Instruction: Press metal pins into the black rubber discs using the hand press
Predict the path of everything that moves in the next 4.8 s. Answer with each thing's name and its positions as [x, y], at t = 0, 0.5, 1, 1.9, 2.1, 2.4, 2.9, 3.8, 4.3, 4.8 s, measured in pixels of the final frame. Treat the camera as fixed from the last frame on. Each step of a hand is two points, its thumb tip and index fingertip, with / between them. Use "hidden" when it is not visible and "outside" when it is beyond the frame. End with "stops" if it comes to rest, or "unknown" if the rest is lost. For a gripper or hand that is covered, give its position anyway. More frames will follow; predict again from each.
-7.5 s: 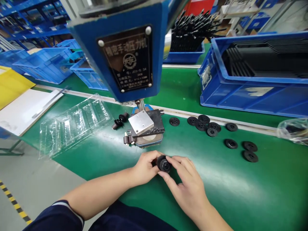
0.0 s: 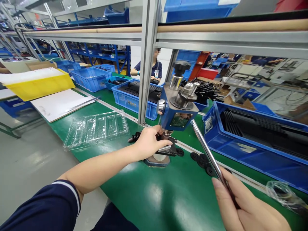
hand press lever with red knob: [214, 163] [210, 162] [200, 93] stops
metal pin with dark sleeve: hidden hidden [186, 178] [173, 178] [172, 177] [174, 180] [178, 184] [179, 194] hidden hidden
flat black rubber disc: hidden hidden [196, 183] [179, 180] [178, 179] [180, 182] [182, 186] [185, 198] hidden hidden
black rubber disc with hub: hidden hidden [201, 185] [181, 182] [180, 181] [182, 184] [183, 188] [188, 202] hidden hidden
left hand: [173, 142]/[165, 137] [172, 141]/[164, 136] [193, 189]/[189, 177] [180, 183]/[183, 180] [178, 181]/[182, 179] [178, 183]/[184, 182] [179, 185]/[187, 188] [178, 198]/[184, 193] [182, 217]/[185, 208] [140, 160]/[137, 156]

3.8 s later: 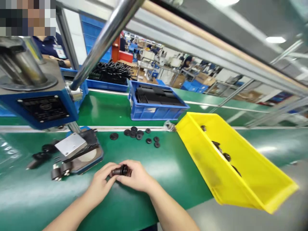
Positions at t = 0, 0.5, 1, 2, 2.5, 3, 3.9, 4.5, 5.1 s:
metal pin with dark sleeve: [55, 173] [55, 173] [56, 170] [61, 178] [117, 171] [114, 169] [110, 167] [112, 165] [109, 164]
flat black rubber disc: [133, 135] [133, 135] [133, 135] [133, 135] [137, 143] [136, 145] [111, 164] [111, 163] [108, 163]
black rubber disc with hub: [141, 133] [141, 133] [141, 133] [141, 133] [141, 133] [141, 133] [141, 133] [147, 146] [125, 155]
left hand: [118, 174]/[122, 167] [123, 187]/[125, 177] [56, 178]/[53, 175] [70, 183]/[69, 175] [121, 177]/[120, 171] [117, 172]/[117, 169] [111, 167]/[114, 168] [114, 169]/[114, 167] [113, 167]/[112, 166]

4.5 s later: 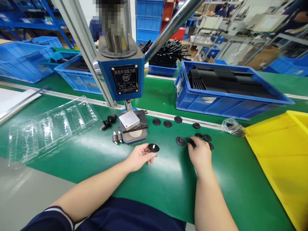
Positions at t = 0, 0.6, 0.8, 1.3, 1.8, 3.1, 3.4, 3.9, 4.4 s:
metal pin with dark sleeve: [153, 149] [151, 147] [152, 147] [152, 148] hidden hidden hidden [146, 152] hidden
flat black rubber disc: [154, 148] [151, 146] [151, 146] [152, 148] [151, 152] [150, 153] [150, 152] [151, 151] [120, 115]
black rubber disc with hub: [191, 142] [165, 145] [167, 145] [166, 147] [153, 154] [151, 156] [151, 154] [154, 150] [130, 119]
left hand: [156, 154]/[155, 152] [156, 152]/[153, 150] [156, 152]/[153, 150] [156, 154]/[153, 151] [154, 155]/[153, 152] [153, 156]/[151, 155] [151, 156]/[153, 152] [153, 158]/[150, 154] [125, 121]/[120, 114]
right hand: [189, 142]/[189, 137] [165, 143]/[163, 141] [164, 144]/[167, 140] [160, 147]/[165, 143] [151, 157]/[155, 146] [151, 159]/[154, 149] [150, 157]/[154, 147] [153, 156]/[154, 147] [158, 147]/[156, 141]

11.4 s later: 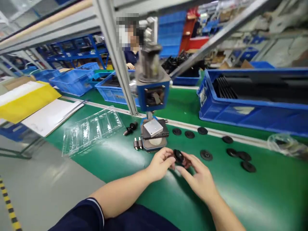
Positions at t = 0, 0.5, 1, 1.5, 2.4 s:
metal pin with dark sleeve: [173, 156] [180, 161] [179, 162] [178, 159] [179, 162]
left hand: [176, 158]/[174, 155] [180, 164]/[180, 158] [179, 163]/[181, 157] [177, 158]/[180, 160] [176, 157]/[180, 162]
right hand: [179, 168]/[180, 155] [184, 167]/[183, 158] [183, 167]/[183, 157] [190, 168]/[188, 159] [195, 167]/[192, 165]

